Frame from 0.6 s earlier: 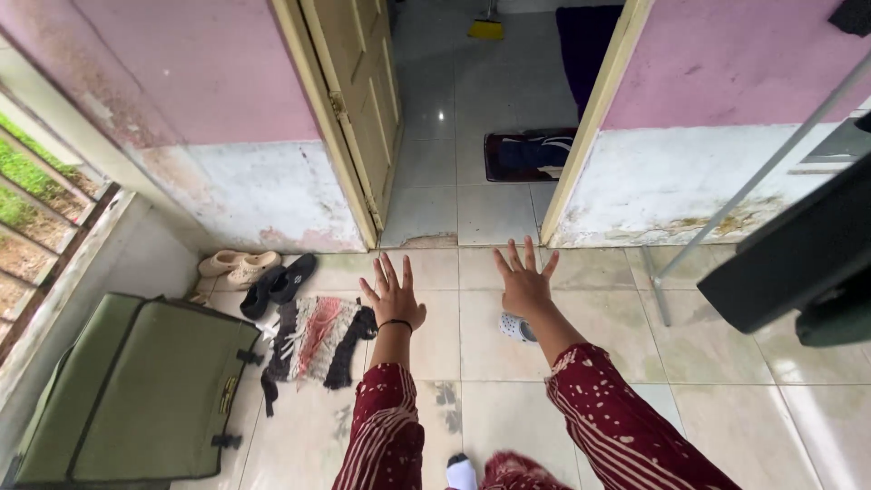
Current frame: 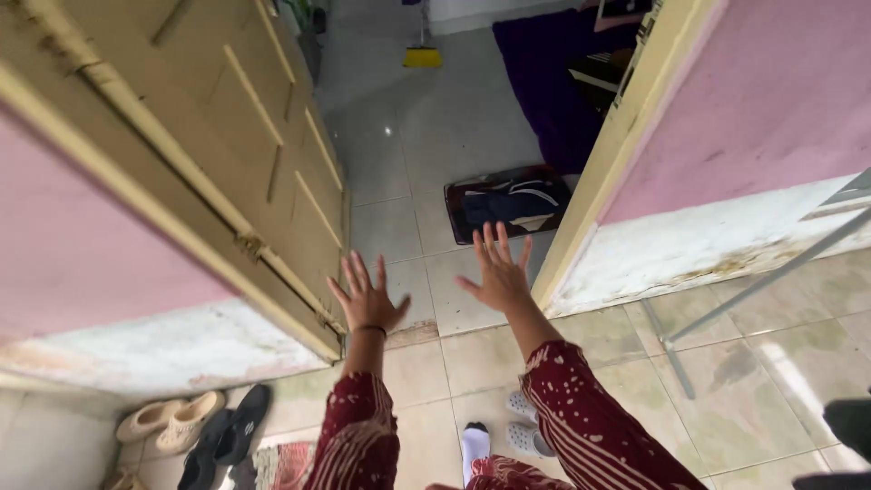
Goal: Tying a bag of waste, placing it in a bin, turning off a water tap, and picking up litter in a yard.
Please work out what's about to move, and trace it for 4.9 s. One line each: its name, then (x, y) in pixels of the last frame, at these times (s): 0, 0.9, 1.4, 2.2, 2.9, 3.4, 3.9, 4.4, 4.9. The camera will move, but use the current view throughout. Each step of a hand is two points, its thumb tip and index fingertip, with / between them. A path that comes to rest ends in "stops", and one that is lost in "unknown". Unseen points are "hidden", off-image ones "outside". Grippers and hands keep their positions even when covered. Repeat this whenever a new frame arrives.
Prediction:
broom with yellow bristles and grey handle: (423, 35) (423, 35) (423, 35) (423, 35) (423, 35) (447, 31) (394, 36) (375, 7) outside
left hand: (410, 296)/(379, 254) (383, 113)/(363, 95) (378, 50)/(363, 31) outside outside outside outside outside outside
right hand: (457, 288)/(476, 237) (414, 107)/(409, 67) (427, 56)/(429, 28) outside outside outside outside outside outside

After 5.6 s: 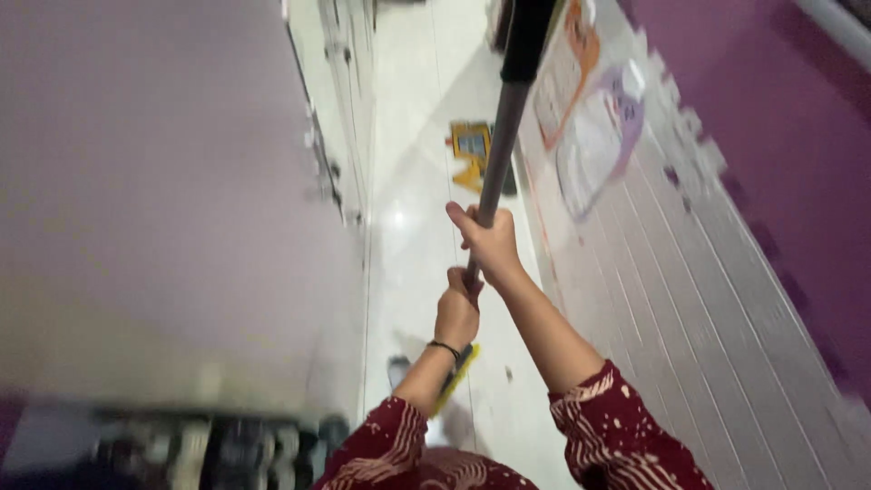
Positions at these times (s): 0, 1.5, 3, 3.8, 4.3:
broom with yellow bristles and grey handle: (474, 264) outside outside outside outside
left hand: (477, 280)/(467, 275) outside outside outside outside
right hand: (447, 204)/(469, 234) outside outside outside outside

